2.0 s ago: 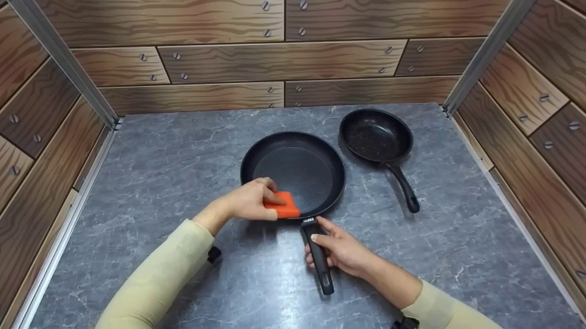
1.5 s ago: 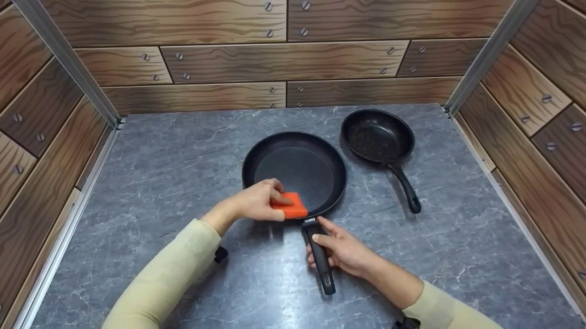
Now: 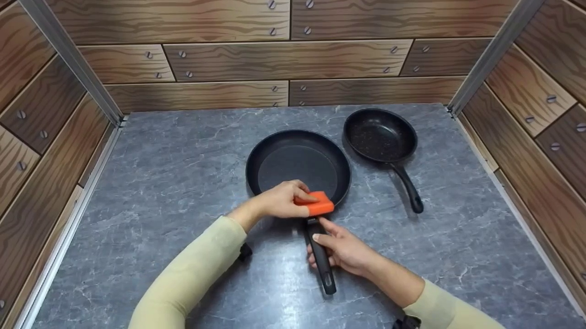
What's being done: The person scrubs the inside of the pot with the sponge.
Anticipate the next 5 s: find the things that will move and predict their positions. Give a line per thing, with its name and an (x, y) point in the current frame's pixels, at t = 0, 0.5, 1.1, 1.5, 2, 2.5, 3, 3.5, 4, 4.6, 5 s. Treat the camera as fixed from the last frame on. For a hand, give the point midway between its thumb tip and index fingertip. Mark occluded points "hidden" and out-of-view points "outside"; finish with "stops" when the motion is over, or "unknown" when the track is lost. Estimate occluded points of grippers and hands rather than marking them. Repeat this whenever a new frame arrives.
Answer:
orange sponge: (316, 203) (325, 200) (332, 192) (335, 185) (335, 181) (334, 176) (332, 170) (328, 167) (327, 167) (320, 161) (313, 158)
left hand: (324, 208) (331, 204) (337, 197) (341, 191) (343, 189) (342, 186) (339, 182) (336, 178) (337, 178) (329, 173) (324, 170)

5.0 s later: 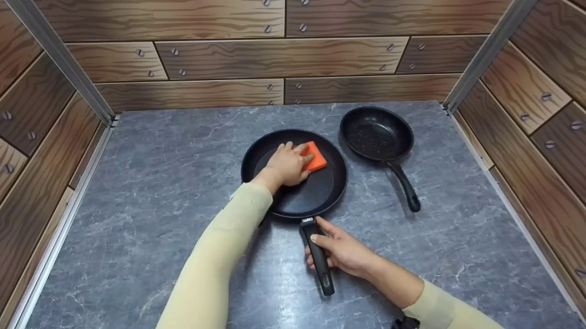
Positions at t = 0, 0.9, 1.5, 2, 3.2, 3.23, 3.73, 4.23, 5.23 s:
orange sponge: (309, 157) (294, 154) (285, 155) (279, 157) (276, 165) (276, 166) (275, 170) (274, 176) (275, 184)
left hand: (320, 169) (306, 165) (297, 166) (290, 169) (285, 180) (285, 180) (283, 185) (284, 189) (285, 196)

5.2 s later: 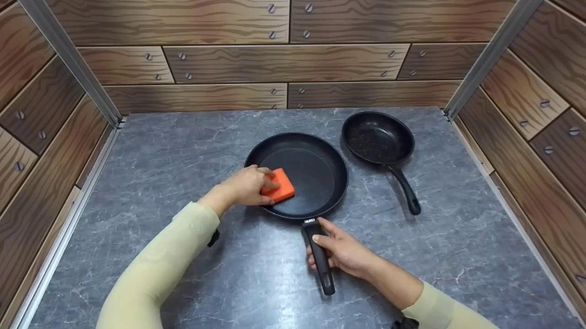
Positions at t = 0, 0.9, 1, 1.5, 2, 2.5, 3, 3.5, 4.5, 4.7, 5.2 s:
orange sponge: (277, 186) (286, 194) (288, 194) (297, 197) (303, 198) (309, 198) (313, 197) (319, 193) (324, 178) (322, 175) (314, 166)
left hand: (287, 197) (294, 206) (296, 206) (303, 210) (310, 211) (316, 211) (320, 209) (326, 204) (332, 190) (331, 187) (323, 178)

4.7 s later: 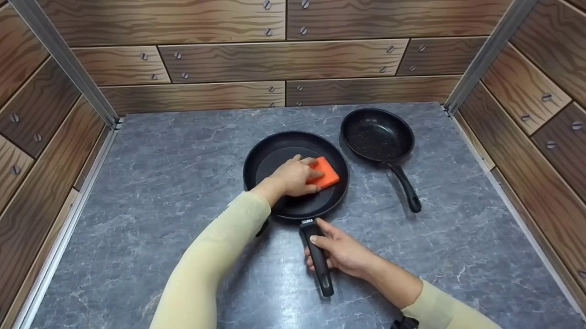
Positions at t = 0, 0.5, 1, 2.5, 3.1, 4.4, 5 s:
orange sponge: (321, 174) (313, 165) (297, 161) (278, 172) (280, 177) (294, 183) (288, 172)
left hand: (330, 185) (323, 177) (307, 173) (288, 184) (289, 192) (304, 195) (298, 186)

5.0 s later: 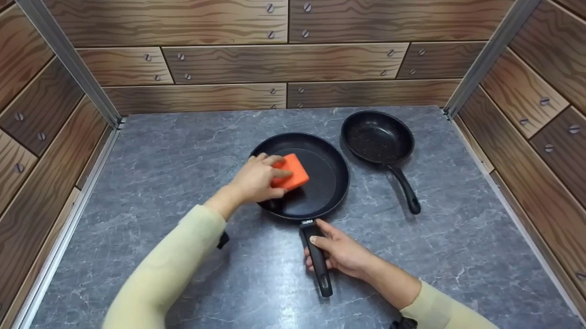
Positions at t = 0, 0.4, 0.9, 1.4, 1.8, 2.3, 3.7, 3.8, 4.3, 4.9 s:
orange sponge: (289, 173) (247, 162) (200, 174) (181, 188) (176, 191) stops
left hand: (298, 186) (258, 177) (214, 185) (196, 197) (192, 200) (195, 196) (278, 199) (279, 200) stops
right hand: (321, 230) (321, 230) (321, 230) (321, 230) (321, 230) (319, 230) (352, 193) (351, 193) (348, 197) (345, 198)

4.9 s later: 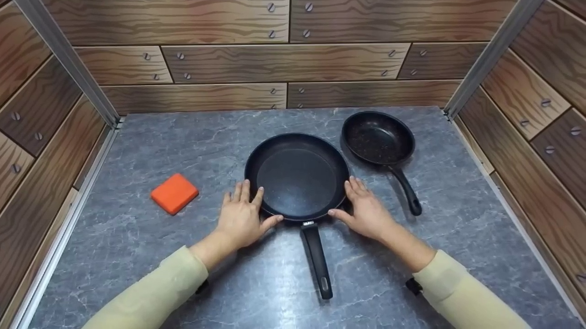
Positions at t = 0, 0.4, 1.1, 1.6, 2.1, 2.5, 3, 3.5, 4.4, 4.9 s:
large black frying pan: (297, 177) (293, 173) (278, 162) (262, 154) (244, 147) (234, 143) (225, 140) stops
left hand: (280, 205) (275, 200) (261, 188) (244, 179) (227, 171) unknown
right hand: (346, 200) (341, 195) (324, 184) (306, 175) (287, 167) (276, 163) (267, 161) (265, 160) (342, 137) (397, 143)

